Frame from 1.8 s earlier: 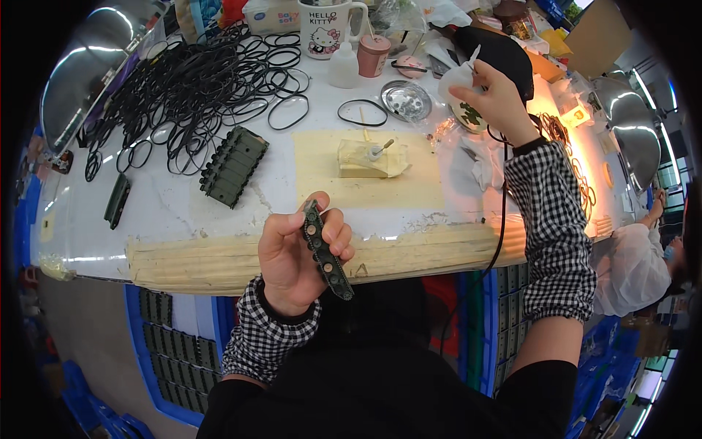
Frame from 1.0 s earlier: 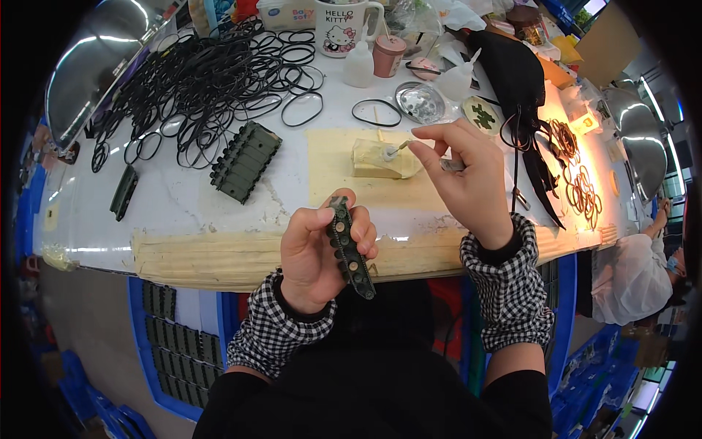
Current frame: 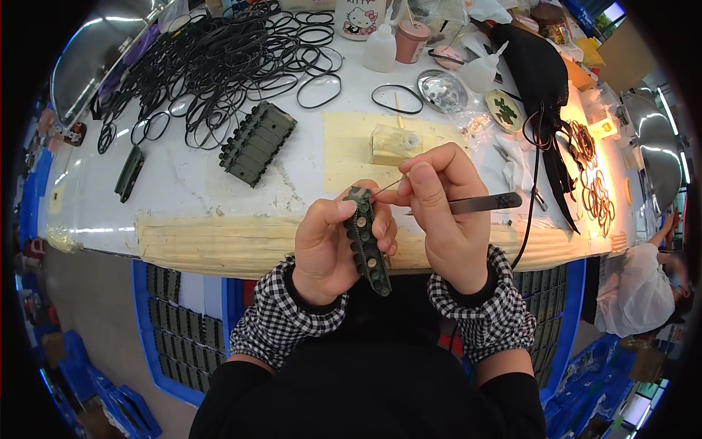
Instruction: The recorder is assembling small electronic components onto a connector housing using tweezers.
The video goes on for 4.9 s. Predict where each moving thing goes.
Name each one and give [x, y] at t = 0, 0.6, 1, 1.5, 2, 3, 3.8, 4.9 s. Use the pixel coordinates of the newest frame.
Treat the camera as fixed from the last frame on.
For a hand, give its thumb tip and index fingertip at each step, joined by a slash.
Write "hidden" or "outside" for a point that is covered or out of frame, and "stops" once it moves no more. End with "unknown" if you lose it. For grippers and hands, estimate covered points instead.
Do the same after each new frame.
green model tank chassis: [367, 241] [367, 241] [368, 241] [364, 241] [336, 218] [348, 217] [331, 217] [331, 223]
thin glue applicator needle: [389, 185] [392, 187] [392, 186] [406, 176] [435, 138] [390, 200] [416, 137] [418, 141]
metal tweezers: [469, 205] [470, 206] [471, 207] [487, 196] [487, 196] [461, 238] [434, 171] [439, 253]
left hand: [340, 199]/[369, 199] [340, 199]/[375, 193] [341, 198]/[380, 196] [336, 202]/[368, 196] [355, 222]/[337, 191] [371, 219]/[346, 193] [338, 211]/[329, 183] [355, 228]/[330, 198]
right hand: [421, 169]/[409, 170] [422, 169]/[413, 173] [423, 171]/[415, 174] [445, 153]/[434, 158] [445, 144]/[451, 138] [405, 187]/[407, 178] [425, 136]/[428, 131] [373, 235]/[371, 210]

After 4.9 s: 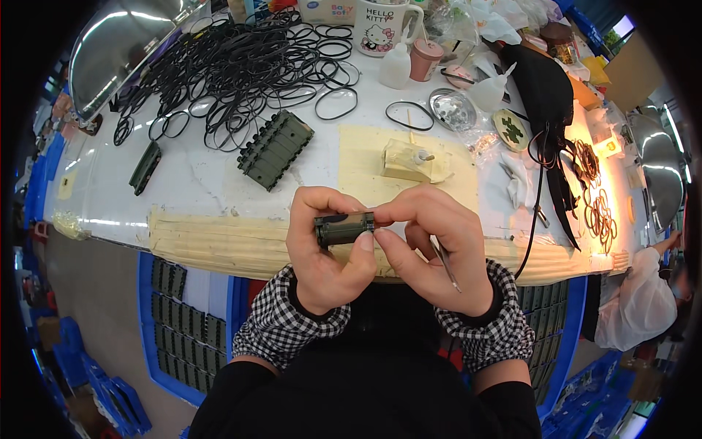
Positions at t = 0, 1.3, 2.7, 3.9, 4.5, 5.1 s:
green model tank chassis: [343, 228] [372, 260] [386, 255] [380, 255] [375, 261] [397, 259]
metal tweezers: [443, 261] [479, 287] hidden hidden hidden [577, 211]
black rubber track loop: hidden hidden hidden hidden [612, 142] [514, 203]
left hand: [366, 235]/[344, 205] [341, 225]/[376, 214] [373, 252]/[391, 209] [366, 253]/[384, 210] [369, 263]/[385, 222] [391, 267]/[423, 221]
right hand: [382, 242]/[382, 218] [429, 255]/[428, 236] [592, 155]/[599, 158] [601, 150]/[603, 150] [615, 144]/[616, 145] [544, 197]/[531, 202]

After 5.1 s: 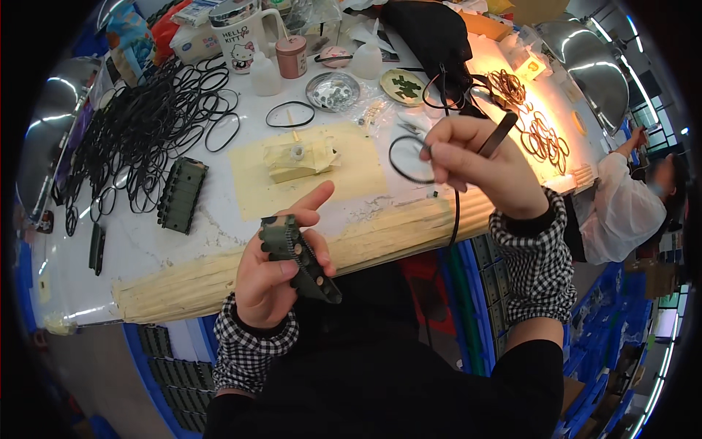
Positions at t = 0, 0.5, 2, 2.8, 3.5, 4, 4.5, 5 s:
green model tank chassis: [298, 259] [278, 289] [270, 289] [263, 269] [255, 266] [262, 268] [285, 282] [297, 283]
metal tweezers: [491, 140] [410, 203] [411, 221] [394, 208] [397, 235] [395, 211] [390, 207] [384, 213]
black rubber track loop: [412, 159] [329, 238] [331, 254] [309, 251] [300, 252] [304, 251] [331, 233] [348, 242]
left hand: [293, 269]/[316, 213] [269, 302]/[301, 252] [278, 307]/[301, 276] [259, 282]/[275, 234] [248, 279]/[264, 228] [254, 281]/[273, 227] [276, 297]/[308, 221] [295, 302]/[324, 212]
right hand: [443, 141]/[434, 151] [357, 226]/[350, 218] [360, 246]/[360, 239] [348, 236]/[339, 241] [341, 260]/[330, 253] [344, 235]/[333, 243] [358, 204]/[343, 216] [361, 211]/[350, 231]

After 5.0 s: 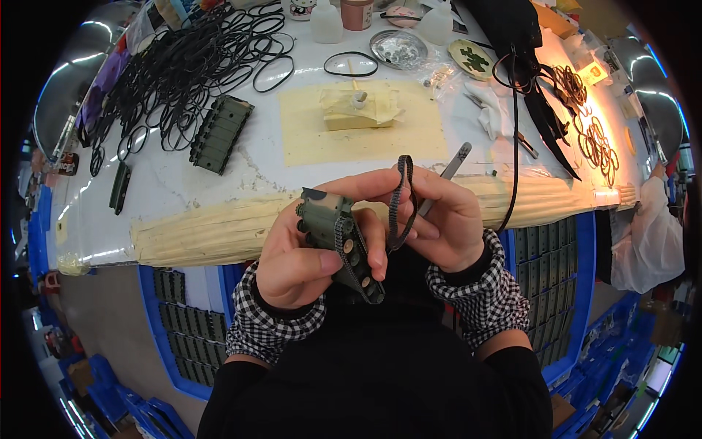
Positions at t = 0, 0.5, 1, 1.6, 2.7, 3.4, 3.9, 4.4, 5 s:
green model tank chassis: [340, 241] [320, 225] [351, 240] [319, 249] [340, 194] stops
metal tweezers: [444, 179] [452, 181] [473, 188] [448, 221] [434, 215] [434, 204] [438, 204] [437, 182] [431, 159]
black rubber track loop: [403, 203] [382, 185] [377, 175] [378, 245] [354, 188] [350, 189] [358, 180] [359, 171] [354, 171]
left hand: [337, 263]/[379, 167] [315, 240]/[348, 159] [351, 264]/[390, 213] [312, 274]/[363, 242] [339, 214]/[331, 155] unknown
right hand: [419, 172]/[404, 192] [417, 170]/[399, 182] [411, 178]/[393, 162] [394, 228]/[391, 227] [362, 207]/[362, 202] [369, 205]/[362, 202] [365, 197]/[366, 192] [367, 181]/[371, 180] [365, 173]/[372, 175]

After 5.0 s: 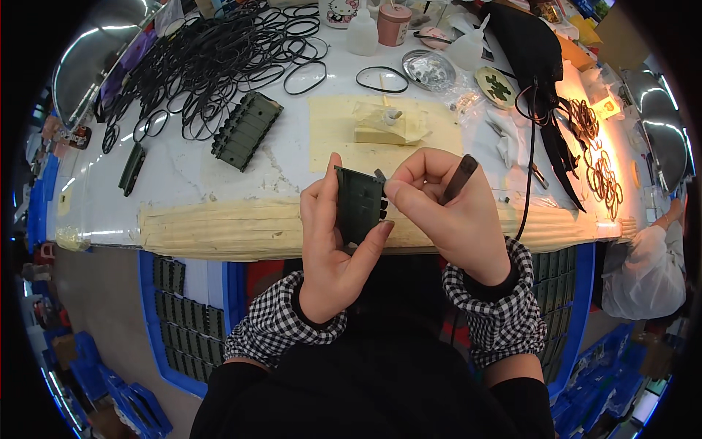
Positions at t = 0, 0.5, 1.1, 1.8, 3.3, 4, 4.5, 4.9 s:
green model tank chassis: [359, 205] [357, 203] [358, 209] [359, 229] [378, 213] [379, 211] stops
metal tweezers: [456, 182] [448, 191] [495, 246] [446, 237] [441, 264] [428, 272] [438, 276] [428, 284]
black rubber track loop: [382, 184] [388, 182] [385, 193] [379, 219] [390, 229] [390, 229] [392, 230] [387, 219]
left hand: [384, 227]/[334, 156] [381, 227]/[334, 156] [354, 220]/[352, 158] [352, 204]/[386, 193] [372, 221]/[386, 186] [374, 215]/[381, 182] [376, 219]/[385, 187] [368, 215]/[383, 187]
right hand: [394, 188]/[399, 191] [390, 200]/[396, 201] [415, 198]/[425, 169] [388, 198]/[382, 178] [399, 203]/[402, 192] [396, 205]/[399, 199] [398, 209]/[401, 200] [396, 214]/[397, 202]

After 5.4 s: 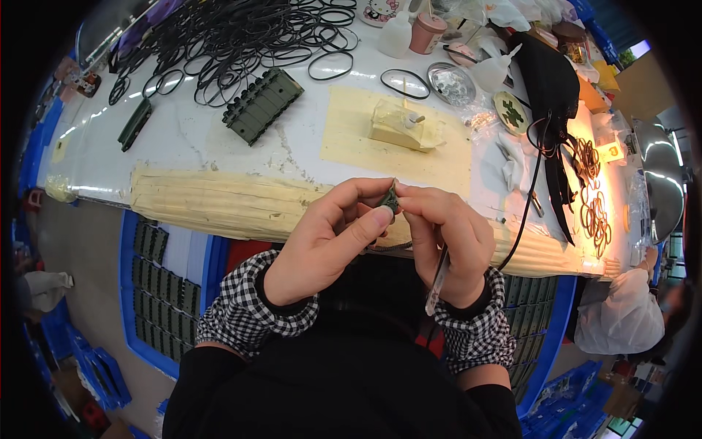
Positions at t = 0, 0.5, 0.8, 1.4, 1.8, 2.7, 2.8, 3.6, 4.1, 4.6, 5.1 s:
green model tank chassis: [386, 205] [390, 212] [389, 213] [387, 208] [373, 232] [378, 229] [377, 229] [367, 197] stops
metal tweezers: [438, 279] [441, 279] [429, 281] [423, 290] [448, 272] [436, 274] [435, 273] [389, 310] [417, 279] [396, 295] [423, 303]
black rubber track loop: [395, 228] [396, 233] [396, 232] [391, 224] [389, 226] [386, 225] [385, 224] [360, 202] stops
left hand: [382, 217]/[393, 188] [386, 220]/[399, 194] [388, 220]/[401, 197] [372, 211]/[391, 186] [380, 212]/[385, 155] [385, 208]/[392, 179] [383, 203]/[388, 179] [366, 162]/[368, 150] [365, 159]/[368, 146] stops
right hand: [405, 210]/[410, 201] [412, 209]/[418, 201] [407, 210]/[413, 202] [402, 215]/[407, 204] [404, 212]/[404, 197] [403, 212]/[402, 190] [400, 215]/[402, 193] [370, 250]/[372, 238] [373, 247]/[379, 235] [373, 252]/[376, 244] [386, 253]/[394, 249]

